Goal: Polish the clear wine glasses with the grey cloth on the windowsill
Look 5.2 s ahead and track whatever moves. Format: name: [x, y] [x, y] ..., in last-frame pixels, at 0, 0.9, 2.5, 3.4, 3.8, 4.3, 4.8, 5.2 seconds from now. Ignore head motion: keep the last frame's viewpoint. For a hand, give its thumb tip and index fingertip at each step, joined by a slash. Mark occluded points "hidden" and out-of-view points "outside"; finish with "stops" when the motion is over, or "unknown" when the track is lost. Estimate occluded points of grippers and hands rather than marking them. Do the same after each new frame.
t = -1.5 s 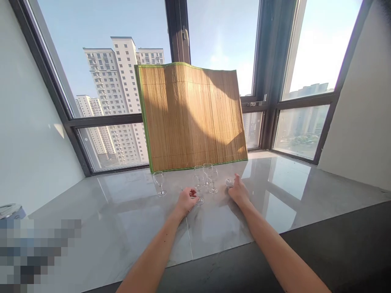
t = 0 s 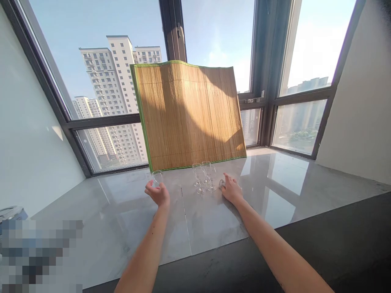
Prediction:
grey cloth: [222, 184] [214, 188] [212, 193] [223, 183] stops
clear wine glass: [158, 181] [197, 188] [199, 193] [199, 188] hidden hidden hidden [177, 179]
left hand: [160, 185]/[153, 181] [192, 192]/[192, 188] [195, 196]/[196, 196] [199, 200]/[194, 201] [203, 200]/[203, 205] [200, 196]/[200, 201] [203, 203]/[207, 198] [180, 189]/[182, 193]
right hand: [225, 186]/[224, 174] [217, 191]/[216, 177] [206, 193]/[207, 180] [227, 185]/[228, 175] stops

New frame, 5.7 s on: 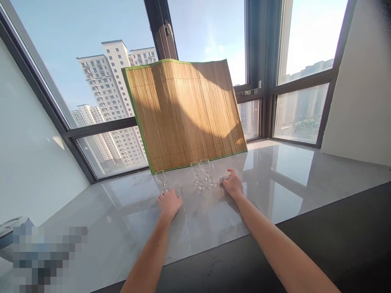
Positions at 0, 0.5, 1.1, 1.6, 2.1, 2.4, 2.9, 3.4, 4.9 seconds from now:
grey cloth: [224, 180] [223, 179] [224, 179] [224, 179] [223, 179] [223, 180] [220, 179] [209, 186] [217, 182]
clear wine glass: hidden [198, 177] [180, 181] [164, 181] [162, 178] stops
clear wine glass: [209, 176] [209, 176] [209, 176] [209, 176] [209, 176] [209, 176] [210, 175] [201, 180] [161, 186]
left hand: [178, 196]/[176, 193] [206, 200]/[206, 190] [195, 199]/[187, 194] [180, 196]/[171, 193] [174, 195]/[170, 191] [169, 198]/[167, 190] [197, 197]/[197, 196] [205, 203]/[205, 187] [176, 200]/[169, 200]
right hand: [227, 180]/[228, 171] [227, 180]/[228, 171] [226, 181]/[227, 171] [227, 181]/[228, 171] [227, 181]/[228, 172] [226, 181]/[227, 172] [223, 182]/[223, 171] [210, 188]/[207, 177] [218, 182]/[216, 174]

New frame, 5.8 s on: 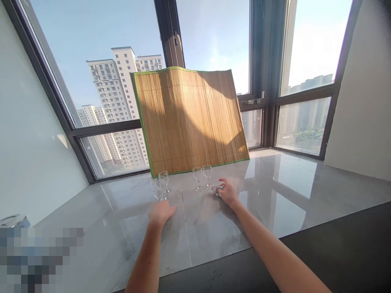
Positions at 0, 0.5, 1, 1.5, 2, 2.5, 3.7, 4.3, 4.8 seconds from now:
grey cloth: [219, 190] [213, 190] [195, 194] [185, 196] [197, 191] [203, 188] [178, 201] [192, 193] [194, 188]
clear wine glass: [161, 191] [160, 196] [160, 196] [160, 196] [160, 196] [160, 196] [159, 193] [165, 191] [184, 189]
clear wine glass: [197, 178] [197, 178] [190, 180] [179, 181] [176, 181] [175, 180] stops
clear wine glass: [207, 176] [207, 176] [207, 176] [207, 176] [207, 176] [205, 174] [173, 186] stops
left hand: [176, 206]/[169, 210] [190, 204]/[190, 206] [180, 199]/[186, 195] [179, 196]/[182, 191] [182, 193]/[181, 190] [184, 196]/[181, 191] [161, 191]/[147, 192] [170, 192]/[163, 187] [187, 192]/[183, 186]
right hand: [220, 190]/[219, 181] [216, 192]/[213, 184] [198, 195]/[192, 191] [188, 195]/[182, 193] [200, 193]/[196, 189] [207, 190]/[203, 185] [183, 202]/[174, 196] [193, 196]/[191, 185] [196, 191]/[196, 179]

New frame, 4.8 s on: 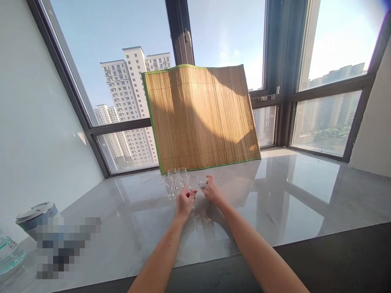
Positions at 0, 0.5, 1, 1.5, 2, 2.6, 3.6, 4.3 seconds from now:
grey cloth: [203, 186] [205, 182] [206, 180] [209, 185] [214, 182] [202, 196] [216, 181] [216, 178]
clear wine glass: [192, 186] [194, 186] [202, 190] [202, 192] [205, 187] [199, 187] [213, 174] [213, 174]
left hand: [196, 190]/[192, 184] [196, 189]/[194, 189] [200, 200]/[200, 194] [200, 198]/[200, 194] [202, 195]/[202, 193] [201, 195]/[200, 192] [183, 193]/[182, 193] [189, 192]/[190, 191]
right hand: [205, 189]/[205, 177] [201, 185]/[203, 176] [208, 182]/[205, 176] [207, 187]/[206, 179] [210, 177]/[211, 169] [201, 201]/[195, 188] [217, 181]/[221, 175] [212, 179]/[220, 168]

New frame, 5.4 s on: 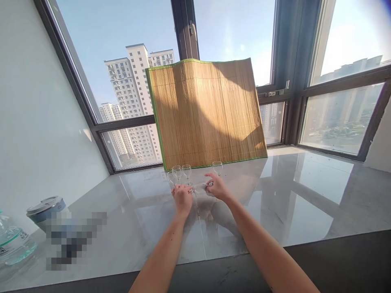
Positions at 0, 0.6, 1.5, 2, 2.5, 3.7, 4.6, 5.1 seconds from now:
grey cloth: [208, 186] [213, 182] [203, 192] [216, 186] [216, 189] [199, 189] [207, 194] [207, 184]
clear wine glass: [170, 179] [170, 179] [170, 179] [170, 179] [170, 180] [194, 188] [197, 191] [198, 184]
clear wine glass: [198, 188] [201, 183] [201, 182] [220, 175] stops
left hand: [189, 192]/[194, 189] [192, 189]/[193, 189] [195, 193]/[198, 188] [174, 185]/[161, 184] [177, 185]/[168, 184] [192, 192]/[196, 190] [190, 191]/[194, 186] [192, 189]/[193, 186]
right hand: [207, 188]/[205, 177] [210, 176]/[212, 170] [202, 194]/[201, 182] [217, 186]/[223, 177] [215, 184]/[217, 173] [199, 192]/[193, 179] [205, 191]/[199, 180] [205, 188]/[201, 174]

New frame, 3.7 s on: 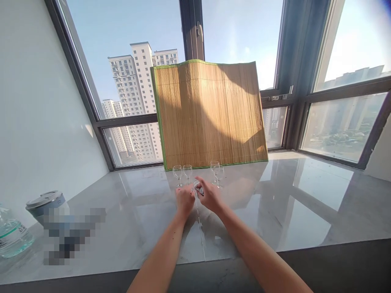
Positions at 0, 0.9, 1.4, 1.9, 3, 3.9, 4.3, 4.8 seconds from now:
grey cloth: [200, 190] [208, 195] [207, 185] [207, 185] [213, 190] [227, 200] [226, 211] [220, 207]
clear wine glass: [194, 189] [197, 192] [198, 184] [201, 182] [215, 180] [221, 182] stops
left hand: [192, 192]/[196, 190] [190, 191]/[194, 186] [192, 189]/[193, 186] [200, 188]/[199, 193] [189, 191]/[192, 188] [196, 195]/[195, 192] [190, 189]/[187, 185] [195, 194]/[193, 197]
right hand: [199, 193]/[194, 179] [206, 191]/[200, 180] [205, 189]/[202, 175] [204, 188]/[206, 174] [213, 194]/[213, 184] [227, 201]/[233, 188] [228, 214]/[225, 191] [227, 212]/[216, 191]

